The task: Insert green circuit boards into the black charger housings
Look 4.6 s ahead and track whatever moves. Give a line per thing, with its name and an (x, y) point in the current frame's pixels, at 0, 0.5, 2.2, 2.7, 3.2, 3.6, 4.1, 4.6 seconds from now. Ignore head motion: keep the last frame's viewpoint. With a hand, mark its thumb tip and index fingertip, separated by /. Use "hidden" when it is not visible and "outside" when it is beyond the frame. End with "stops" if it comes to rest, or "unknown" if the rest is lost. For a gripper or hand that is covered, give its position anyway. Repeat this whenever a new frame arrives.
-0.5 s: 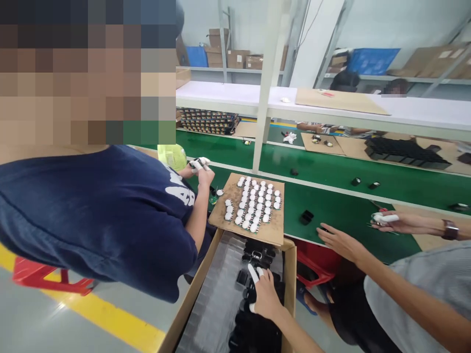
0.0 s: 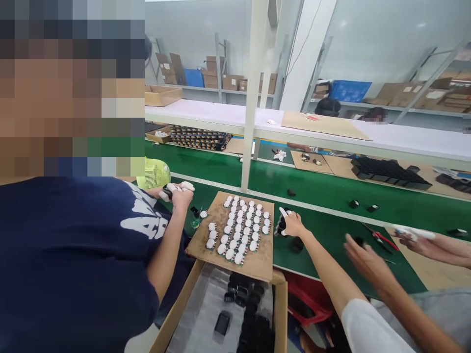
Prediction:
row of black charger housings: (281, 224) (289, 227) stops
row of black charger housings: hidden hidden (307, 280) (318, 259) (320, 267) stops
right hand: (285, 232)/(281, 208) (284, 235)/(283, 222) (306, 292)/(314, 261) (307, 258)/(322, 254) outside unknown

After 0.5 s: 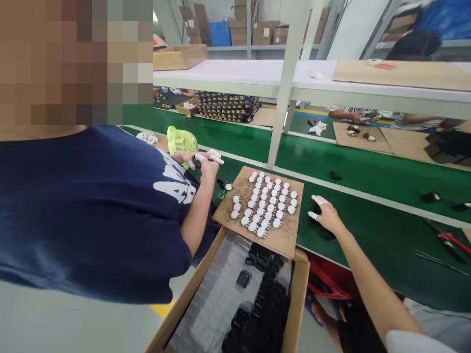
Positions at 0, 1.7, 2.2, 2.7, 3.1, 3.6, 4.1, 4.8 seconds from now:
row of black charger housings: hidden (332, 264) (347, 246) (349, 255) stops
left hand: (195, 160)/(213, 154) (195, 334)/(223, 294) unknown
right hand: (309, 216)/(310, 202) (328, 275)/(344, 248) (332, 243)/(353, 242) outside/(269, 352) unknown

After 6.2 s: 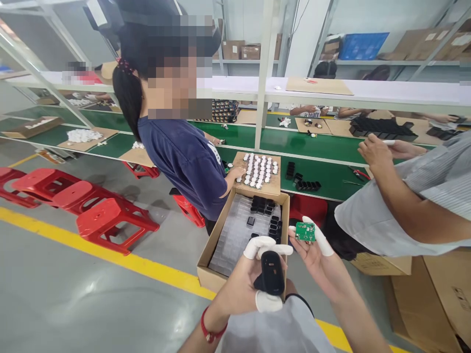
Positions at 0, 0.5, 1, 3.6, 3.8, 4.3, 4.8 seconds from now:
black charger housing: (272, 273) (275, 275) (264, 243) (275, 310) (272, 308) (266, 295) (273, 304)
green circuit board with white potting: (305, 232) (323, 253) (284, 257) hidden (283, 327) (276, 304) (272, 283)
left hand: (284, 312)/(275, 248) (288, 321)/(276, 252) (269, 247)/(265, 222) (290, 334)/(277, 277) (294, 341)/(278, 277) (295, 333)/(279, 263) (279, 346)/(284, 274)
right hand: (314, 226)/(304, 220) (330, 273)/(327, 211) (297, 259)/(284, 228) unknown

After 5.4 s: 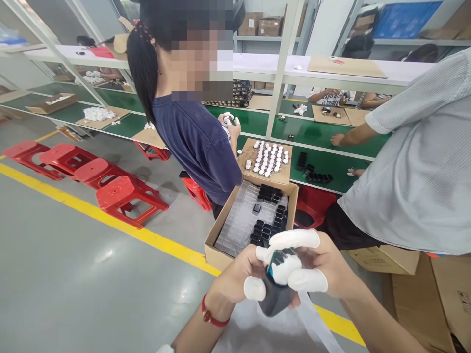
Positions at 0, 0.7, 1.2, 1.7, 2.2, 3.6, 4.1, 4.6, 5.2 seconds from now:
black charger housing: (275, 292) (266, 294) (268, 291) (259, 252) (259, 253) (256, 249) (256, 246) (254, 239) (258, 241)
green circuit board with white potting: (283, 266) (276, 283) (276, 278) (277, 252) (279, 256) (272, 251) (270, 239) (267, 233) (270, 237)
left hand: (261, 307)/(290, 292) (252, 309)/(279, 285) (259, 314)/(284, 285) (279, 277)/(273, 231) (283, 277)/(278, 231) (279, 267)/(261, 228) (278, 258)/(262, 224) (275, 246)/(259, 219) (281, 246)/(263, 221)
right hand: (288, 285)/(276, 250) (291, 302)/(271, 265) (291, 289)/(274, 264) (271, 286)/(269, 229) (274, 281)/(264, 236) (265, 270)/(272, 228) (272, 248)/(273, 219) (270, 240)/(268, 218) (267, 245)/(269, 224)

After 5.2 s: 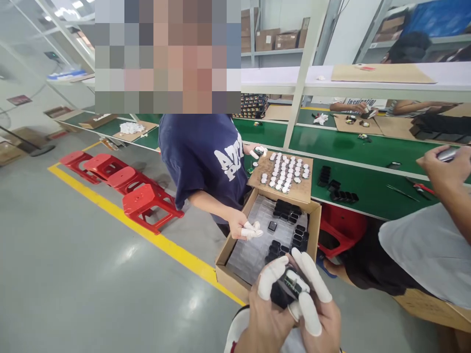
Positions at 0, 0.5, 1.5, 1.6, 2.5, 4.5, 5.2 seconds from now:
black charger housing: (283, 291) (280, 278) (274, 283) (274, 284) (287, 284) (309, 278) (284, 280)
green circuit board with white potting: (296, 281) (288, 269) (283, 278) (285, 281) (296, 277) hidden (290, 272)
left hand: (314, 303)/(288, 263) (301, 278)/(281, 256) (294, 291)/(273, 255) (296, 295)/(278, 258) (306, 297)/(296, 261) (324, 304)/(293, 259) (290, 284)/(290, 252)
right hand: (293, 292)/(294, 262) (295, 273)/(292, 254) (292, 274)/(282, 246) (294, 278)/(285, 247) (295, 273)/(282, 240) (320, 266)/(300, 254) (296, 278)/(294, 273)

